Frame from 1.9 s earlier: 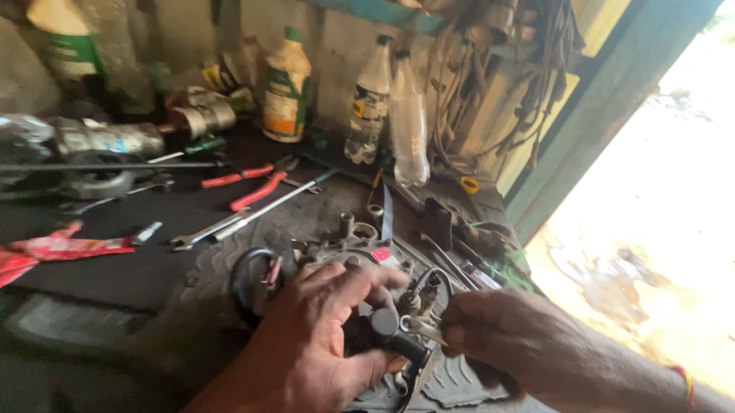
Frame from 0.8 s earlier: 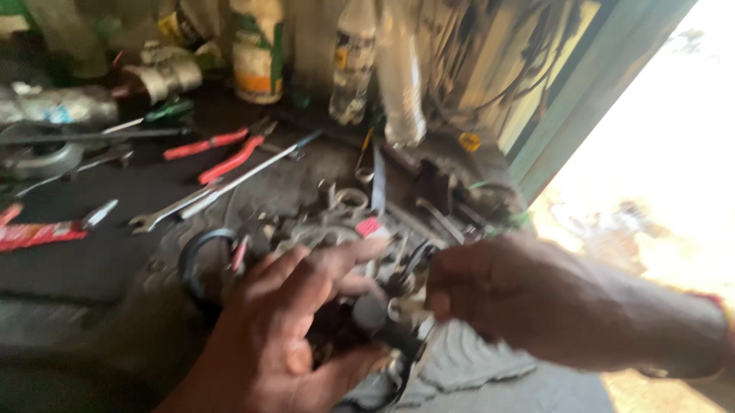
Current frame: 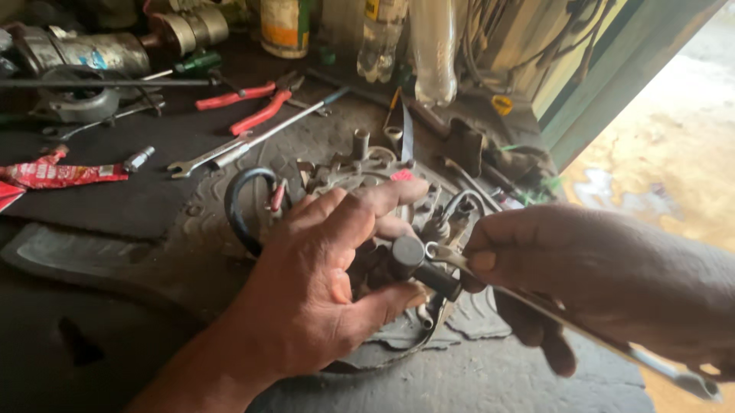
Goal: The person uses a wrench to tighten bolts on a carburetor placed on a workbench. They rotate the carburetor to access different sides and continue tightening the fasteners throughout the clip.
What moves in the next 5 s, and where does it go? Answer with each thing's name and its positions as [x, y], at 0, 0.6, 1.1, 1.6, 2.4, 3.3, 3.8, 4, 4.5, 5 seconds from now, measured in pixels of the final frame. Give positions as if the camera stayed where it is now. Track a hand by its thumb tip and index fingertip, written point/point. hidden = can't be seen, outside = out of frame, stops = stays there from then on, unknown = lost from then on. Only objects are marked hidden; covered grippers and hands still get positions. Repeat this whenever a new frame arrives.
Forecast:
grey metal carburetor: [377, 229] [379, 225] [379, 229] [391, 224] [380, 229] stops
long steel combination wrench: [563, 318] [458, 206] hidden hidden hidden hidden [551, 335] [532, 282] [496, 264] [467, 250]
left hand: [423, 297]/[415, 178] [414, 295]/[415, 177] [418, 291]/[414, 175] [410, 296]/[410, 216] [419, 298]/[414, 188] [425, 296]/[415, 181] [422, 297]/[414, 179] [425, 296]/[423, 178] [417, 295]/[416, 183] [418, 297]/[412, 179]
right hand: [463, 259]/[476, 286] [441, 227]/[456, 220] [452, 249]/[457, 252] [462, 250]/[494, 268] [447, 230]/[461, 223] [467, 236]/[474, 251] [463, 266]/[465, 297] [478, 255]/[481, 285] [449, 227]/[466, 221] [463, 244]/[485, 254]

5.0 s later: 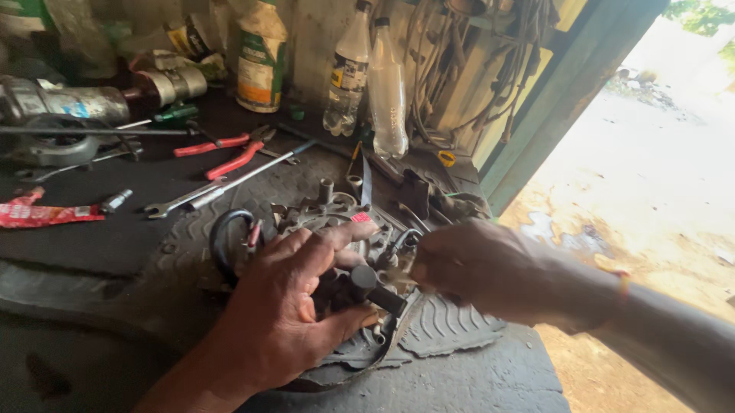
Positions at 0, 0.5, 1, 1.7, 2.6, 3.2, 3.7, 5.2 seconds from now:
grey metal carburetor: [339, 263] [336, 261] [338, 263] [345, 271] [403, 255] [384, 233] [372, 241] [366, 258]
long steel combination wrench: [413, 279] [407, 281] [423, 267] hidden [455, 221] [480, 195] [501, 236] [459, 219]
left hand: [371, 318]/[365, 221] [378, 316]/[367, 216] [378, 316]/[369, 218] [379, 316]/[376, 233] [403, 270]/[403, 218] [382, 216]/[377, 185] [387, 243]/[390, 218] [392, 271]/[398, 234]
right hand: [409, 273]/[429, 282] [405, 276]/[415, 286] [406, 266]/[414, 275] [408, 273]/[436, 269] [551, 185]/[525, 167] [513, 207]/[498, 186] [462, 228]/[440, 213] [468, 209]/[458, 206]

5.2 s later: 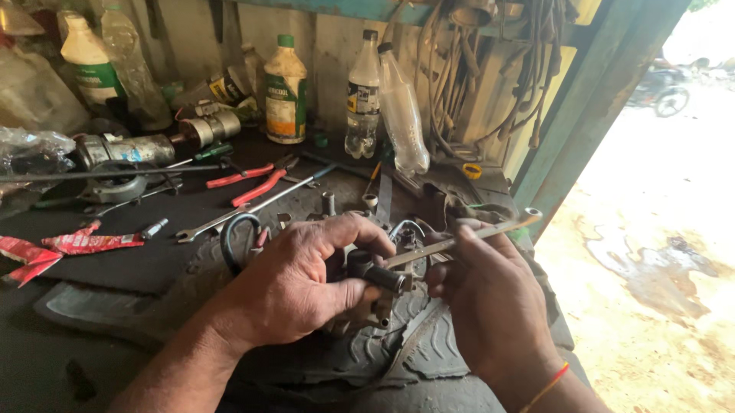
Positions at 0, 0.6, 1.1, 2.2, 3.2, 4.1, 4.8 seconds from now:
grey metal carburetor: [350, 281] [352, 274] [352, 282] [354, 274] [334, 270] [342, 275] [354, 274]
long steel combination wrench: [462, 240] [503, 260] [461, 236] [484, 247] [548, 238] [500, 232] [477, 235]
left hand: [382, 294]/[386, 257] [381, 273]/[383, 241] [389, 296]/[395, 257] [382, 278]/[382, 206] [311, 208]/[308, 176] [315, 215]/[304, 211] [400, 258]/[395, 218]
right hand: [469, 229]/[460, 226] [488, 247]/[464, 247] [476, 220]/[459, 202] [480, 256]/[483, 234] [559, 224]/[548, 214] [511, 219]/[501, 208] [474, 225]/[472, 214]

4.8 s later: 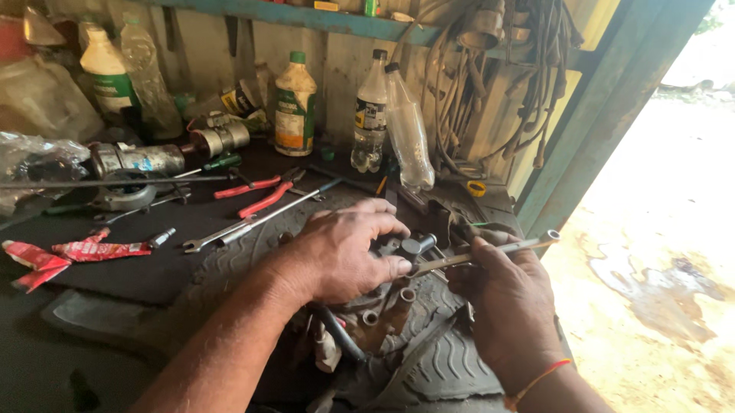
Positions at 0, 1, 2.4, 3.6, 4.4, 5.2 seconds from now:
long steel combination wrench: [485, 254] [495, 301] [478, 268] [522, 272] [513, 273] [518, 285]
left hand: [408, 275]/[403, 234] [402, 257]/[389, 231] [383, 246]/[373, 239] [400, 270]/[388, 256] stops
right hand: [481, 244]/[479, 232] [474, 300]/[485, 281] [477, 261]/[470, 254] [528, 268]/[515, 260] [516, 268]/[503, 261] [522, 280]/[515, 273]

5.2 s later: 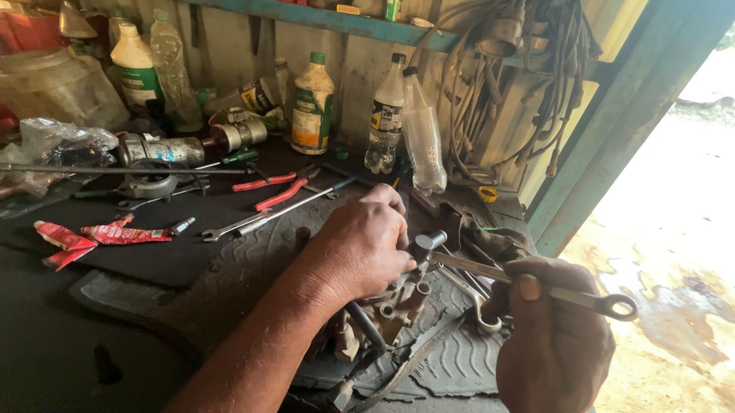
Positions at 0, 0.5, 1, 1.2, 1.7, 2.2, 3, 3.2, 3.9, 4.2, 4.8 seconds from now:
grey metal carburetor: [373, 291] [374, 290] [369, 288] [369, 287] [371, 289] [371, 290] [353, 306] [356, 307] [347, 301] stops
long steel combination wrench: [523, 282] [530, 286] [500, 267] [494, 264] [495, 294] [466, 307] [455, 278] [467, 283] [427, 289] [431, 283] [455, 275]
left hand: [409, 266]/[397, 254] [404, 261]/[398, 256] [394, 247]/[398, 247] [391, 250]/[396, 249] [392, 246]/[400, 249] [392, 249]/[401, 238] [364, 254]/[353, 244] [367, 259]/[354, 228] [365, 279]/[369, 247] [362, 277]/[369, 244] [362, 275]/[370, 240]
right hand: [526, 277]/[519, 271] [537, 281]/[529, 274] [526, 267]/[504, 256] [523, 262]/[502, 251] [490, 274]/[475, 270] [449, 294]/[444, 282] [442, 279]/[433, 262] [447, 282]/[436, 267] [431, 307]/[420, 290] [443, 297]/[425, 281] [486, 284]/[455, 270]

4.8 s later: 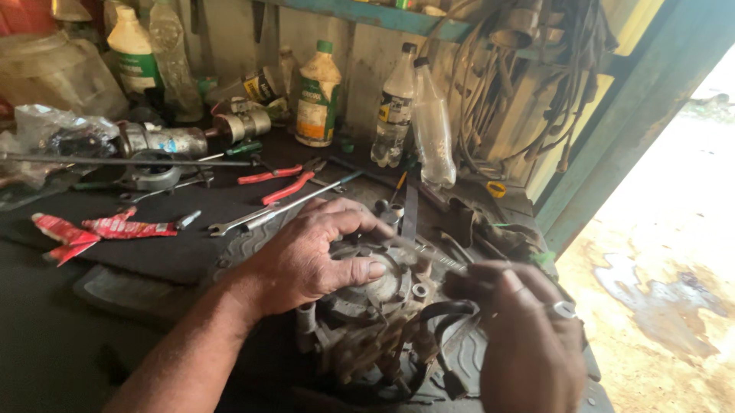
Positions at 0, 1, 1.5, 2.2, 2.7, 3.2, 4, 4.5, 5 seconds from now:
long steel combination wrench: [477, 275] [479, 259] [479, 261] [395, 316] [431, 298] [475, 257] [462, 275] [476, 266] [385, 317]
right hand: [511, 285]/[476, 270] [529, 254]/[504, 247] [538, 272]/[517, 257] [361, 368]/[378, 337] [438, 322]/[449, 314] [542, 264]/[517, 255] [494, 293]/[497, 287] [530, 271]/[514, 269] [359, 376]/[365, 359]

